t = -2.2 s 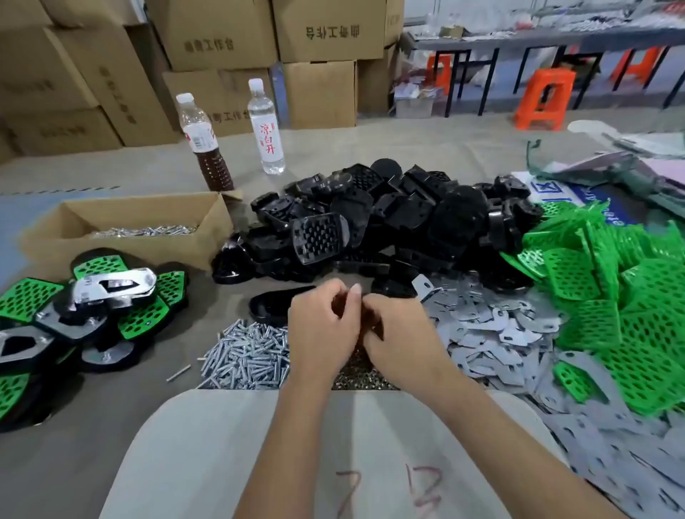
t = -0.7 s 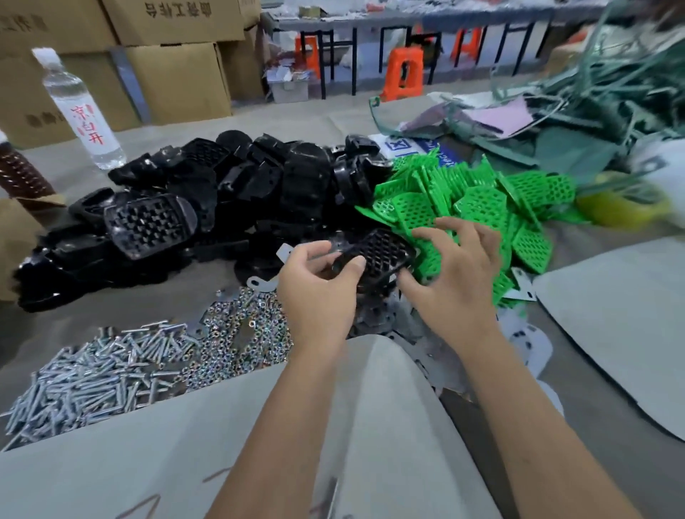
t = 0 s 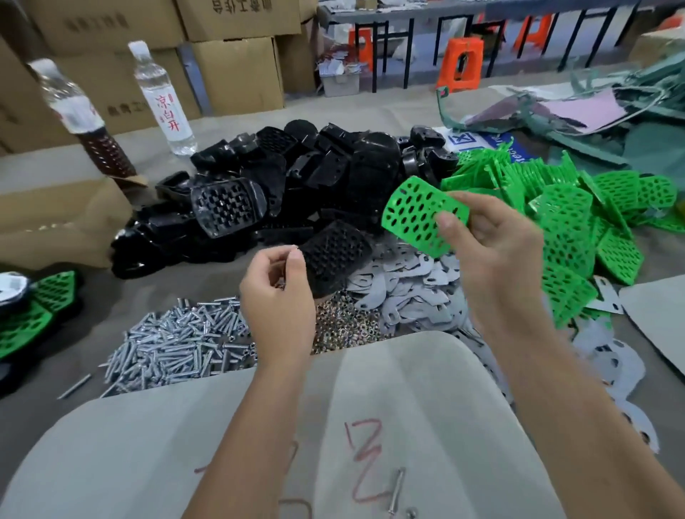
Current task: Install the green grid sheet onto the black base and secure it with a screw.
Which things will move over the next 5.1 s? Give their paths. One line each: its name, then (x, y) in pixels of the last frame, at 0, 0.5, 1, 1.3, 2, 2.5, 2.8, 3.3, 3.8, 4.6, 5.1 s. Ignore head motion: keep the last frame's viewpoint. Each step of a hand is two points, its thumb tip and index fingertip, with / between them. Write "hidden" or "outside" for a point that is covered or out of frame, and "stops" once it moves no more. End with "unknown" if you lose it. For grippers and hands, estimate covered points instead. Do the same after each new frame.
black plastic base: (332, 257) (302, 285) (311, 283) (315, 278) (312, 283) (320, 280) (319, 283) (315, 277) (320, 266) (313, 258) (313, 261)
green grid sheet: (424, 216) (343, 273) (350, 254) (328, 272) (323, 280) (329, 277) (327, 281) (322, 275) (329, 267) (321, 260) (319, 267)
left hand: (292, 250)/(301, 250) (277, 260)/(289, 253) (276, 261)/(290, 254) (275, 264)/(291, 257) (308, 282)/(287, 267) (310, 282)/(302, 262) (310, 285)/(304, 266) (304, 276)/(307, 267) (302, 280)/(303, 262) (287, 269)/(298, 263) (306, 263)/(302, 253)
right hand: (444, 214)/(446, 198) (360, 255)/(354, 251) (364, 253)/(362, 245) (341, 269)/(344, 247) (332, 273)/(350, 267) (339, 276)/(332, 262) (335, 271)/(324, 266) (342, 272)/(324, 261) (349, 268)/(335, 256) (343, 270)/(336, 262) (337, 274)/(336, 265)

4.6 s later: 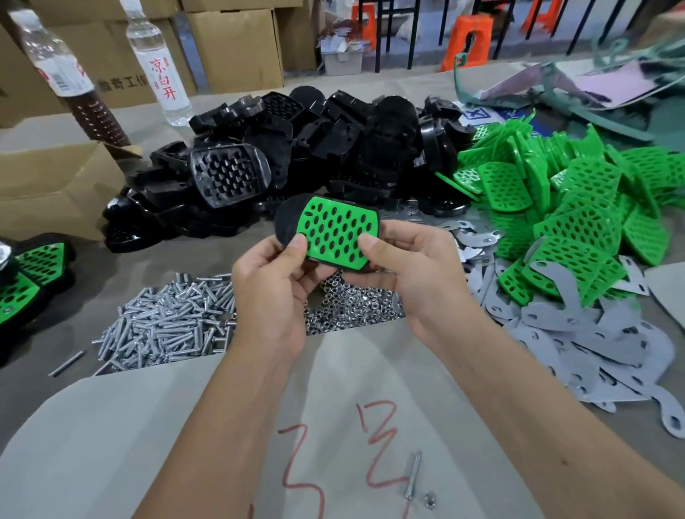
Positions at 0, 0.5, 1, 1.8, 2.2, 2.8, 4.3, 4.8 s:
black plastic base: (327, 230) (327, 233) (193, 231) (265, 244) (276, 250) (273, 252) (278, 249) (265, 239)
green grid sheet: (337, 232) (335, 239) (200, 236) (271, 251) (282, 259) (279, 261) (280, 259) (274, 249)
silver screw: hidden hidden hidden (298, 219) (292, 230) (288, 235) hidden (284, 219)
left hand: (299, 241)/(312, 235) (321, 235)/(316, 224) (184, 225)/(179, 218) (260, 234)/(256, 230) (276, 239)/(273, 228) (272, 241)/(273, 231) (276, 243)/(274, 217) (277, 240)/(261, 219)
right hand: (361, 242)/(353, 234) (354, 247)/(353, 238) (254, 305)/(253, 285) (310, 224)/(298, 208) (304, 218)/(298, 217) (301, 227)/(300, 233) (293, 229)/(277, 220) (297, 220)/(300, 216)

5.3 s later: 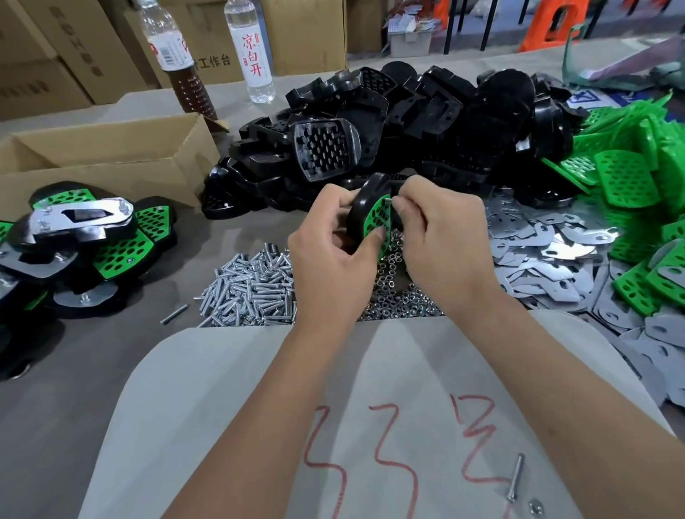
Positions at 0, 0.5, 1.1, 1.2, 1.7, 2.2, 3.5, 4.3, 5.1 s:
black plastic base: (369, 214) (371, 217) (368, 224) (365, 225) (362, 227) (353, 224) (377, 236) (335, 207) (359, 208)
green grid sheet: (378, 223) (380, 226) (373, 232) (369, 233) (368, 237) (360, 233) (387, 242) (342, 206) (366, 202)
silver screw: (387, 200) (387, 198) (380, 195) (375, 196) (373, 206) (364, 206) (378, 226) hidden (343, 204)
left hand: (381, 230)/(366, 214) (385, 232)/(362, 215) (362, 227)/(352, 209) (357, 228)/(351, 204) (370, 201)/(360, 202) (347, 203)/(340, 211) (373, 228)/(352, 219) (309, 199)/(298, 201) (354, 236)/(328, 220)
right hand: (409, 196)/(415, 224) (404, 192)/(415, 219) (438, 165)/(405, 210) (449, 169)/(414, 205) (377, 205)/(387, 211) (363, 214)/(361, 202) (385, 227)/(393, 216) (350, 275)/(371, 280) (377, 226)/(372, 228)

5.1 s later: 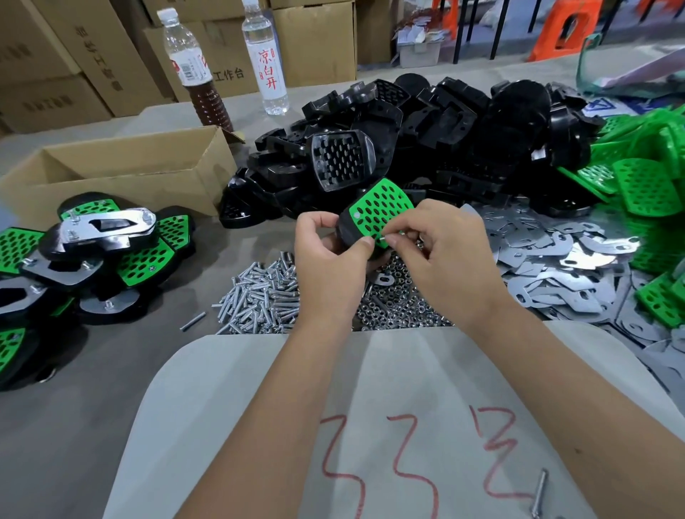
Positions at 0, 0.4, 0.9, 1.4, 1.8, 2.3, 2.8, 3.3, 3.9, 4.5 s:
black plastic base: (375, 217) (378, 213) (381, 206) (391, 198) (397, 205) (388, 203) (367, 198) (353, 194) (360, 198) (409, 215)
green grid sheet: (382, 212) (386, 209) (389, 201) (396, 190) (403, 198) (393, 195) (372, 191) (358, 187) (364, 191) (418, 214)
silver screw: (359, 213) (367, 210) (364, 207) (363, 207) (373, 212) (362, 210) (342, 205) (329, 202) (335, 202) (392, 204)
silver screw: (382, 238) (381, 240) hidden hidden hidden hidden (373, 222) (360, 218) (364, 222) (399, 233)
left hand: (369, 245)/(344, 229) (372, 241)/(349, 226) (369, 235)/(347, 224) (362, 221)/(350, 226) (368, 227)/(359, 232) (358, 225)/(352, 226) (339, 221)/(335, 222) (325, 219)/(321, 221) (328, 218)/(327, 222) (366, 202)/(372, 214)
right hand: (393, 235)/(388, 237) (392, 238)/(395, 245) (380, 229)/(397, 230) (386, 220)/(402, 195) (391, 224)/(408, 205) (389, 230)/(409, 202) (384, 298)/(406, 298) (369, 282)/(373, 267) (398, 231)/(397, 234) (469, 195)/(461, 202)

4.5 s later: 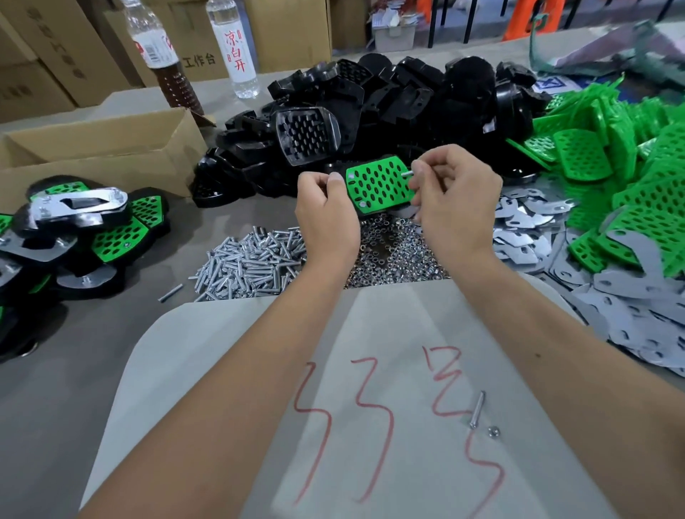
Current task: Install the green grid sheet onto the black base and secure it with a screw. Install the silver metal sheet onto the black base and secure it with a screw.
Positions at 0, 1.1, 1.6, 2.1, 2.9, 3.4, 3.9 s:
black plastic base: (370, 186) (363, 195) (369, 190) (368, 188) (408, 174) (508, 202) (497, 198)
green grid sheet: (379, 184) (369, 195) (374, 190) (374, 188) hidden hidden hidden
silver screw: (354, 175) (347, 176) (350, 176) (347, 173) (431, 175) (488, 176) (477, 175)
silver screw: (362, 203) (347, 208) (353, 206) (350, 207) (456, 186) (530, 172) (518, 170)
silver screw: (407, 174) (397, 189) hidden hidden (418, 160) (517, 227) (502, 227)
silver metal sheet: (642, 250) (642, 250) (642, 250) (642, 250) (642, 250) (642, 250) (672, 169)
left hand: (330, 175)/(336, 186) (327, 167)/(334, 186) (326, 166)/(333, 184) (325, 165)/(331, 184) (400, 164)/(414, 170) (504, 238)/(501, 174) (498, 234)/(489, 170)
right hand: (422, 164)/(415, 171) (403, 191)/(403, 202) (399, 179)/(409, 188) (402, 187)/(393, 188) (433, 198)/(427, 184) (621, 231)/(684, 262) (639, 167)/(639, 197)

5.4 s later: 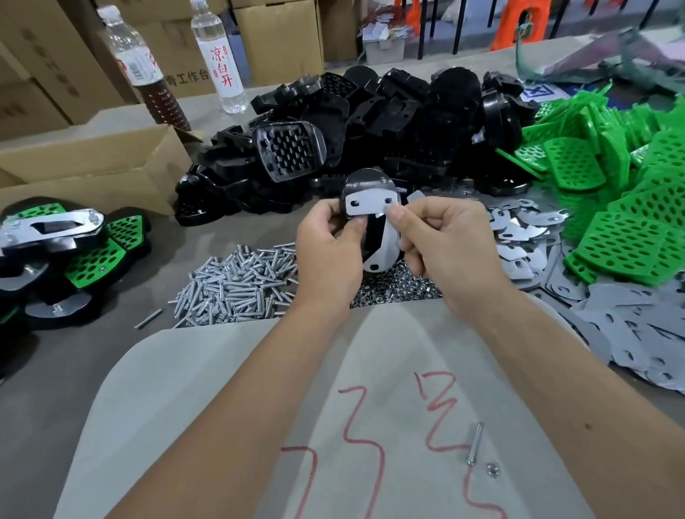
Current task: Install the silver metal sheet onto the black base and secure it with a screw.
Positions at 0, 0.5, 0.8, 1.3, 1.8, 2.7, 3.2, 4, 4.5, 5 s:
silver screw: (355, 203) (356, 203) (352, 199) (369, 185) (365, 192) (356, 196) (345, 209) (345, 216) stops
silver screw: (387, 200) (390, 202) (383, 196) (399, 181) (395, 184) (385, 183) (375, 190) (373, 196) (382, 201) (379, 202)
silver metal sheet: (385, 223) (386, 222) (381, 218) (399, 206) (400, 207) (389, 206) (381, 211) (378, 213) (385, 216) (382, 217)
left hand: (357, 216)/(362, 206) (356, 218)/(362, 208) (354, 212)/(359, 201) (381, 209)/(380, 185) (387, 229)/(385, 189) (378, 221)/(367, 203) (370, 215)/(371, 198) (366, 220)/(364, 193) (376, 218)/(372, 190) (372, 219)/(368, 191)
right hand: (393, 206)/(395, 234) (390, 212)/(393, 234) (384, 222)/(393, 237) (402, 212)/(403, 225) (404, 208)/(407, 225) (397, 211)/(410, 232) (391, 216)/(399, 231) (385, 220)/(387, 212) (390, 211)/(393, 222) (387, 214)/(388, 225)

